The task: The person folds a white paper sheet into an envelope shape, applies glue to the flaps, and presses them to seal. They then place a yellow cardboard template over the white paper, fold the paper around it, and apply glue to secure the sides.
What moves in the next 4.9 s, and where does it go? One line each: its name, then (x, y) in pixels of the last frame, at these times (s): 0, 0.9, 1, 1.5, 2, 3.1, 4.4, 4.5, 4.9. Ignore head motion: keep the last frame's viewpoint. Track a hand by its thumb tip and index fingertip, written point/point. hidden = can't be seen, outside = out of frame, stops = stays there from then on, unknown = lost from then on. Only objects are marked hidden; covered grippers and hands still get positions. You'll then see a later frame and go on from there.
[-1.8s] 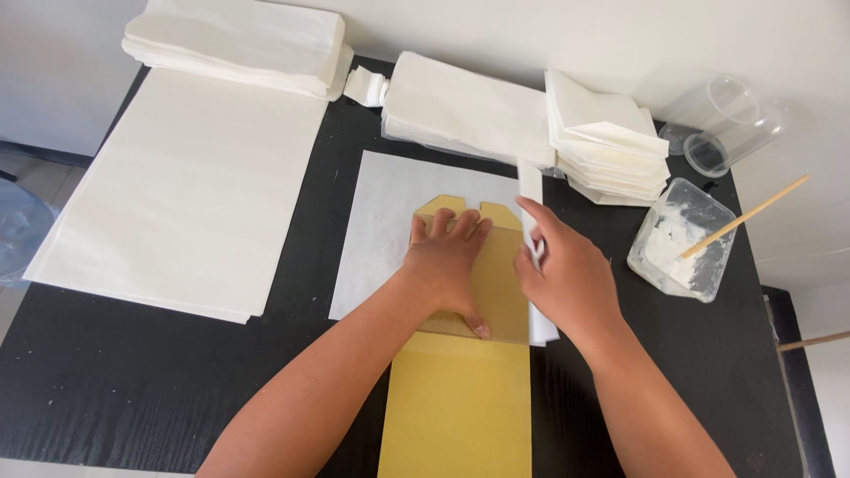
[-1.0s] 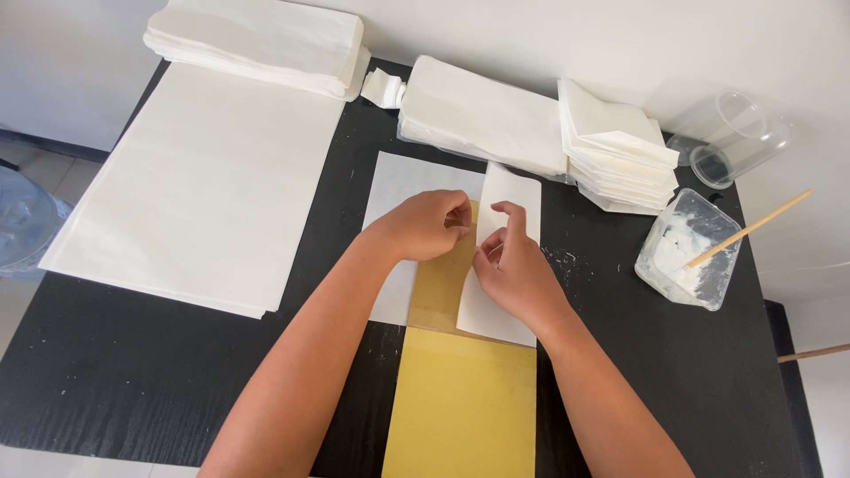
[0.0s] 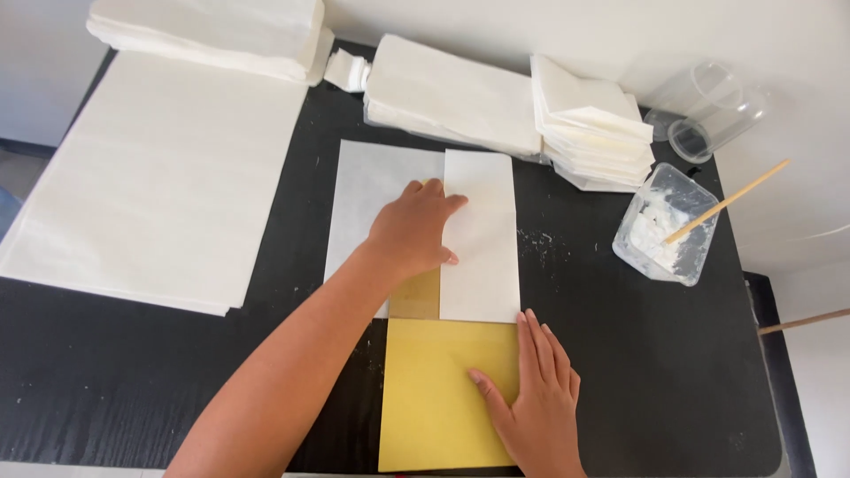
white paper sheet: (432, 234) (458, 256) (459, 262) stops
yellow cardboard template: (452, 327) (478, 353) (481, 363) (491, 366) stops
left hand: (453, 264)/(463, 203) (522, 356)/(545, 315) (524, 364)/(548, 323) (552, 288)/(549, 243) (549, 322)/(556, 274) (551, 295)/(550, 249) (501, 391)/(500, 368) (501, 393)/(501, 368) (501, 378)/(497, 357)
right hand: (475, 373)/(520, 320) (499, 403)/(537, 350) (504, 410)/(542, 356) (508, 410)/(543, 357) (508, 408)/(546, 356) (514, 408)/(545, 358) (484, 261)/(483, 214) (478, 260)/(478, 212) (476, 260)/(476, 211)

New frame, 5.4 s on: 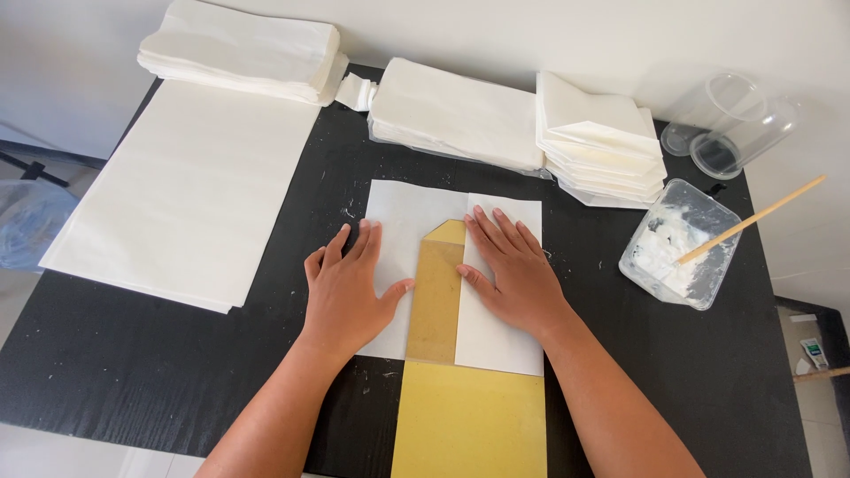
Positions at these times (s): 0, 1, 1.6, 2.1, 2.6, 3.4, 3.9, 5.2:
white paper sheet: (454, 276) (466, 278) (478, 279) stops
left hand: (411, 282)/(379, 230) (400, 260)/(400, 280) (449, 262)/(445, 283) (466, 273)/(465, 289) (465, 312)/(467, 284) (472, 304)/(465, 257) stops
right hand: (459, 270)/(465, 224) (461, 269)/(467, 223) (467, 266)/(468, 221) (475, 260)/(469, 225) (471, 258)/(482, 210) (464, 260)/(479, 211) (465, 258)/(480, 209) (428, 210)/(431, 187)

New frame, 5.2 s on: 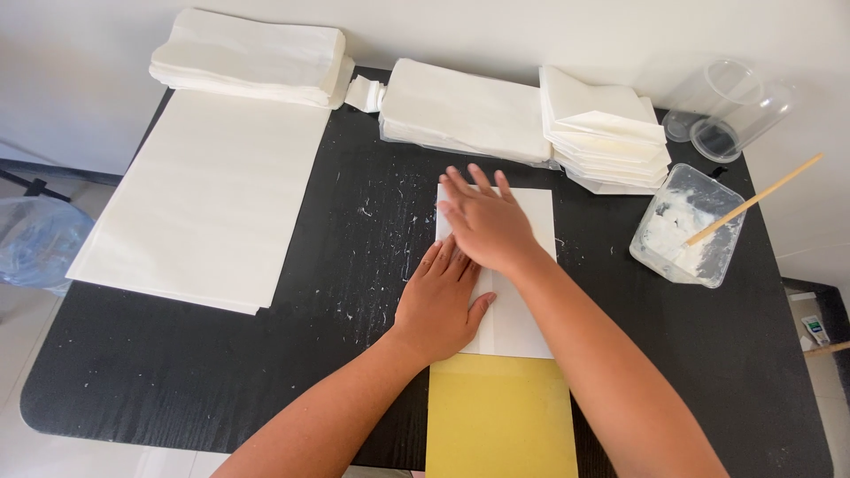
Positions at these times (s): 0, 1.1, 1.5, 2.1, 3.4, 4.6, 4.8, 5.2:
white paper sheet: (494, 268) (559, 271) (556, 272) (559, 273) (555, 272) (561, 271) stops
left hand: (494, 296)/(480, 254) (556, 292)/(551, 250) (543, 275)/(539, 237) (532, 225)/(512, 192) (529, 239)/(511, 204) (521, 301)/(551, 238) (515, 279)/(587, 265) (566, 290)/(542, 289)
right hand: (445, 206)/(445, 184) (559, 258)/(565, 223) (543, 267)/(561, 224) (547, 266)/(560, 225) (548, 263)/(561, 224) (561, 261)/(560, 224) (556, 271)/(561, 225) (550, 280)/(560, 225)

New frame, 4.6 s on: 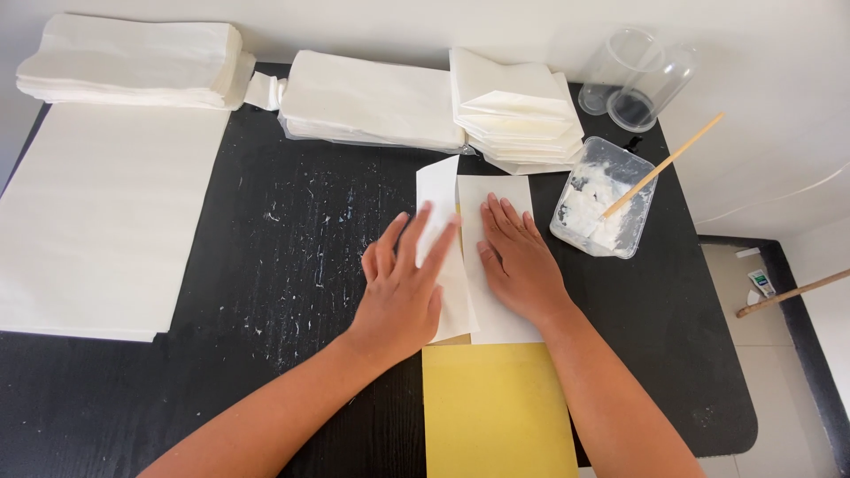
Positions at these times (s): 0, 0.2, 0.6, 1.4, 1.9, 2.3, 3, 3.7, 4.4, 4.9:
white paper sheet: (478, 256) (479, 258) (481, 258) (459, 257) (462, 257) (465, 257) (461, 254) (461, 256) (445, 252) (445, 246)
wooden glue stick: (661, 167) (661, 167) (661, 167) (661, 167) (661, 167) (677, 168) (767, 155) (789, 181) (553, 226) (478, 270)
left hand: (436, 292)/(456, 224) (431, 271)/(496, 249) (475, 276)/(456, 277) (489, 328)/(483, 281) (491, 328)/(485, 281) (492, 327)/(489, 279) (490, 333)/(486, 281) (499, 347)/(485, 279) (501, 354)/(479, 275) (504, 352)/(490, 278)
right hand: (481, 246)/(480, 208) (479, 256)/(481, 209) (474, 266)/(480, 209) (483, 240)/(483, 201) (719, 187)/(711, 172) (661, 181)/(671, 161) (691, 178)/(709, 169) (741, 182)/(796, 188) (529, 240)/(542, 230) (457, 291)/(459, 281)

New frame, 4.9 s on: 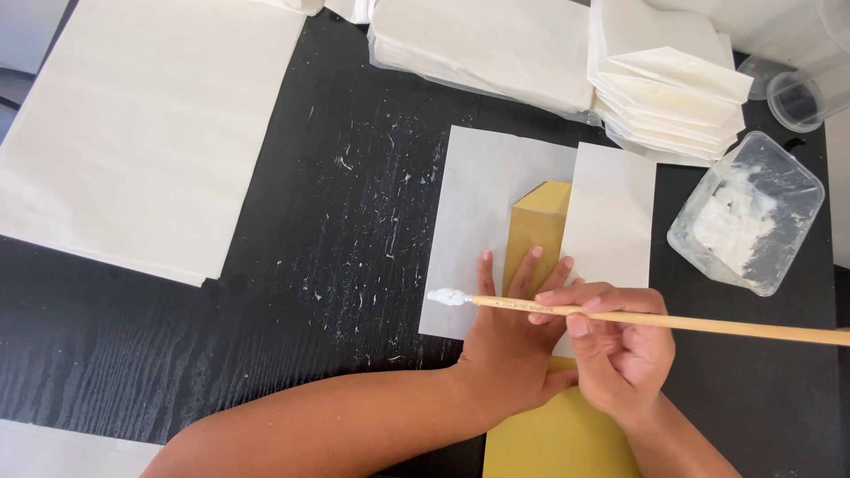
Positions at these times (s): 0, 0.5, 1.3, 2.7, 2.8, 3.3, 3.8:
wooden glue stick: (644, 319) (625, 325) (628, 338) (626, 340) (619, 344) (628, 333) (628, 338)
left hand: (589, 378)/(589, 290) (582, 365)/(591, 290) (584, 365)/(582, 286) (583, 362)/(582, 287) (582, 357)/(580, 286) (583, 368)/(588, 291) (583, 366)/(588, 291)
right hand: (581, 320)/(590, 311) (562, 324)/(572, 317) (561, 338)/(570, 332) (563, 342)/(566, 335) (560, 349)/(562, 341) (563, 324)/(568, 322) (563, 329)/(566, 326)

